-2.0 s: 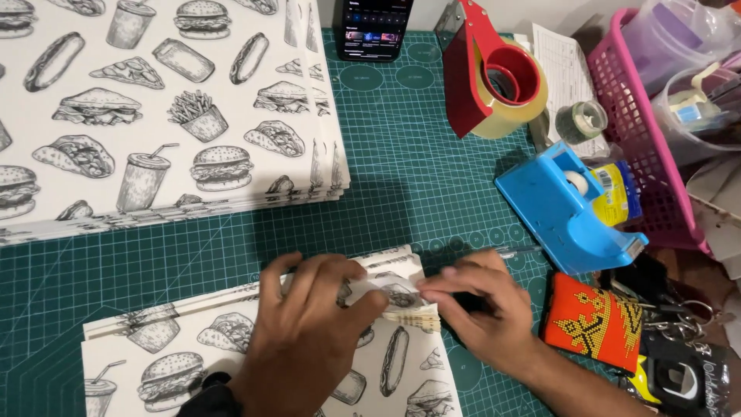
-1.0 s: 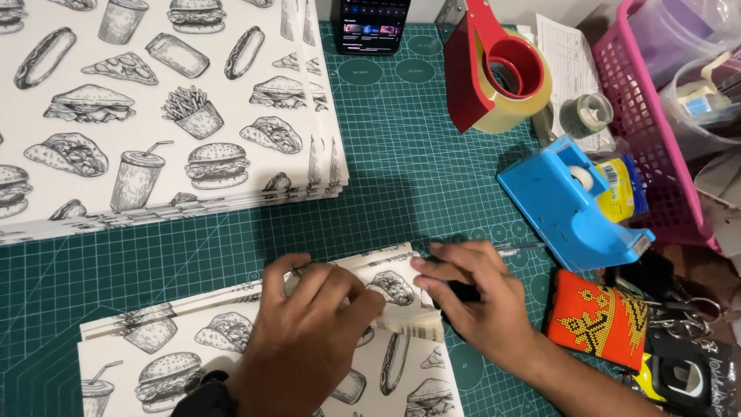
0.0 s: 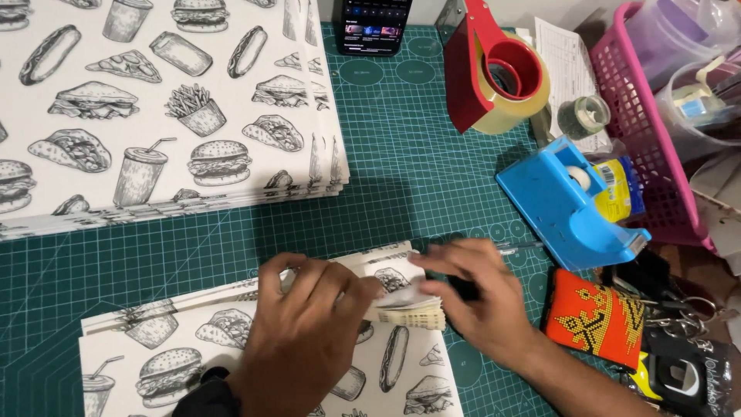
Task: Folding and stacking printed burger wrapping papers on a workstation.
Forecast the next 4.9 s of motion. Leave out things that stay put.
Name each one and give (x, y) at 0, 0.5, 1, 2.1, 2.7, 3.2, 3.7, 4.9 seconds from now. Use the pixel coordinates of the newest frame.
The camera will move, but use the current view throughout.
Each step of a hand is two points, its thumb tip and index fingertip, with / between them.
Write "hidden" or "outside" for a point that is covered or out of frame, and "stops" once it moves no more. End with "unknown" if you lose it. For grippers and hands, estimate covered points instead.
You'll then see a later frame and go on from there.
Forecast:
bundle of food-print wrapping papers: (261, 351) (263, 359) (273, 369) hidden outside outside outside outside
stack of food-print wrapping papers: hidden hidden hidden (260, 405) (260, 405) (260, 405) (260, 405) (275, 379)
left hand: (361, 292)/(373, 287) (359, 300)/(375, 297) (372, 310)/(373, 299) unknown
right hand: (420, 291)/(432, 250) (448, 307)/(447, 282) (428, 336)/(441, 320) (427, 308)/(416, 302) (428, 304)/(416, 298) unknown

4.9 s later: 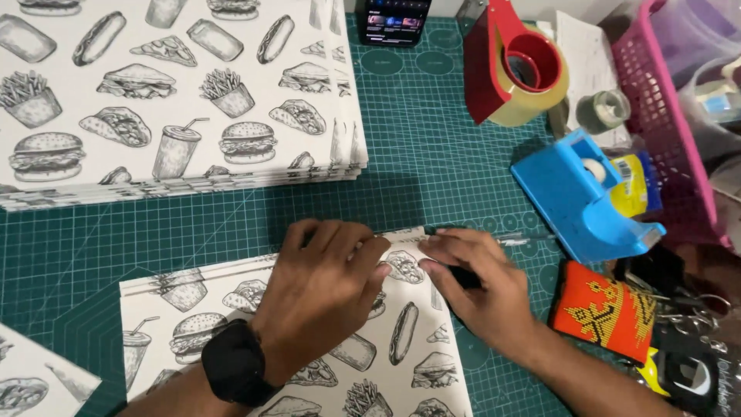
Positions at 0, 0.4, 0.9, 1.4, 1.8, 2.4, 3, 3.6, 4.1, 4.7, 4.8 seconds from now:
stack of food-print wrapping papers: (289, 342) (288, 330) (289, 332) (288, 332) (289, 329) (289, 326) (290, 326) (291, 322) (295, 313) stops
left hand: (385, 266)/(382, 246) (394, 264)/(386, 240) (391, 272)/(382, 250) (368, 273)/(372, 288) (358, 274)/(367, 284) (372, 276)/(381, 278) (373, 282)/(386, 276) (375, 283)/(379, 289) (365, 285)/(386, 278) (371, 282)/(382, 287) (374, 286)/(381, 288)
right hand: (424, 269)/(427, 246) (424, 280)/(433, 250) (420, 292)/(431, 268) (430, 273)/(441, 238) (448, 273)/(447, 250) (446, 269)/(447, 243) (432, 272)/(450, 231) (434, 272)/(444, 241) (433, 272)/(437, 243) (432, 272)/(437, 242) (436, 279)/(445, 247)

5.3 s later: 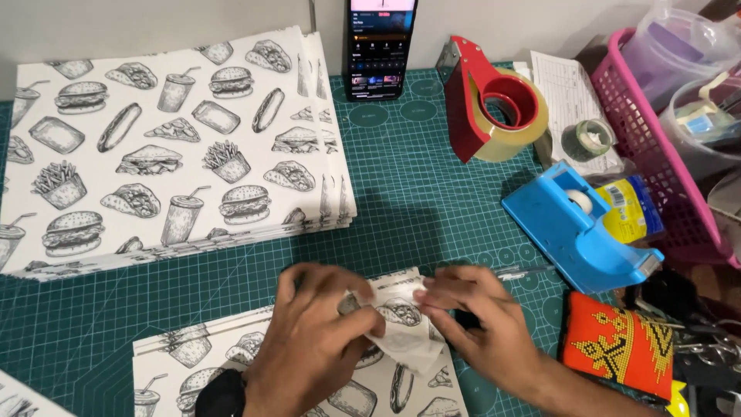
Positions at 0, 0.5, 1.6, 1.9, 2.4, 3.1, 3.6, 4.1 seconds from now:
right hand: (428, 316)/(428, 290) (428, 316)/(427, 286) (438, 321)/(440, 300) (423, 316)/(427, 283) (424, 314)/(430, 276) (424, 314)/(424, 284) (431, 314)/(430, 287) (437, 326)/(442, 305)

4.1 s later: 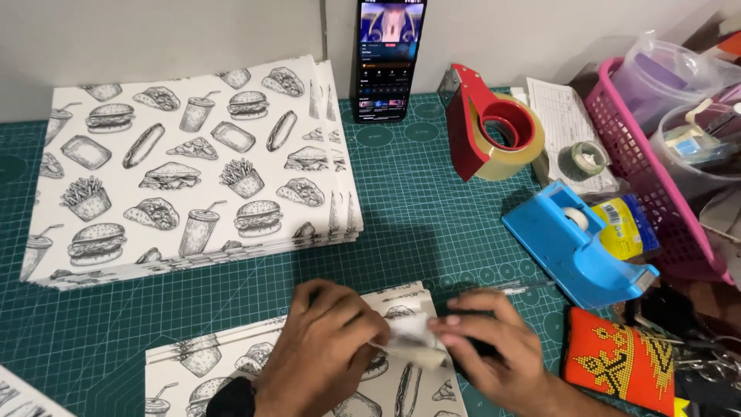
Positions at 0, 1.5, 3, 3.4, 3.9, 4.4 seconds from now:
left hand: (380, 343)/(385, 334) (375, 345)/(383, 337) (376, 346)/(383, 342) (375, 344)/(383, 333) (375, 348)/(387, 318) (375, 344)/(387, 334)
right hand: (441, 337)/(446, 316) (428, 329)/(431, 299) (427, 328)/(426, 303) (424, 327)/(427, 297) (433, 327)/(434, 296) (442, 331)/(442, 305)

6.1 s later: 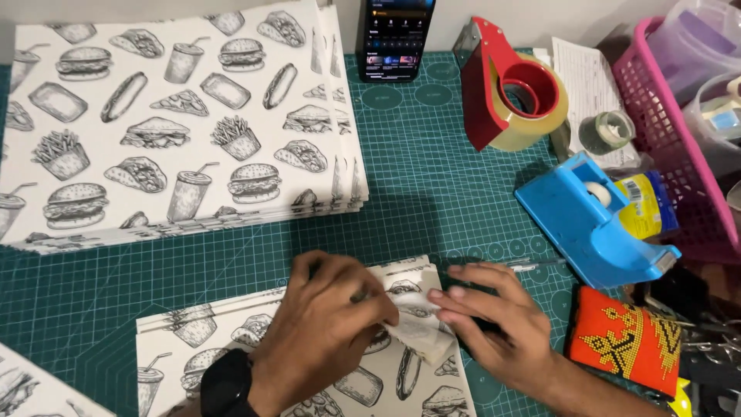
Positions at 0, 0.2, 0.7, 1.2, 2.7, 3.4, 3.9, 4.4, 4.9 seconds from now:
left hand: (384, 326)/(394, 319) (372, 317)/(390, 315) (383, 317)/(390, 315) (372, 315)/(389, 307) (386, 324)/(395, 316) (384, 314)/(391, 308) (384, 320)/(393, 309) stops
right hand: (445, 316)/(453, 292) (433, 310)/(448, 267) (438, 309)/(445, 275) (440, 304)/(443, 273) (447, 311)/(454, 290) (437, 304)/(444, 269) (442, 306)/(451, 270) (446, 310)/(453, 281) (449, 311)/(455, 284)

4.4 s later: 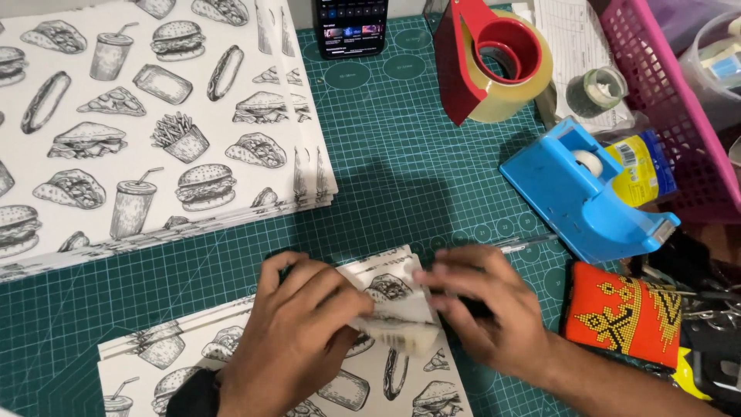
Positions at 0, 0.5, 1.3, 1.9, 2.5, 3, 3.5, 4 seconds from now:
right hand: (429, 302)/(432, 272) (431, 303)/(434, 276) (418, 294)/(423, 258) (419, 298)/(422, 263) (421, 294)/(426, 264) (430, 305)/(434, 281) (415, 308)/(423, 277) (415, 298)/(419, 268)

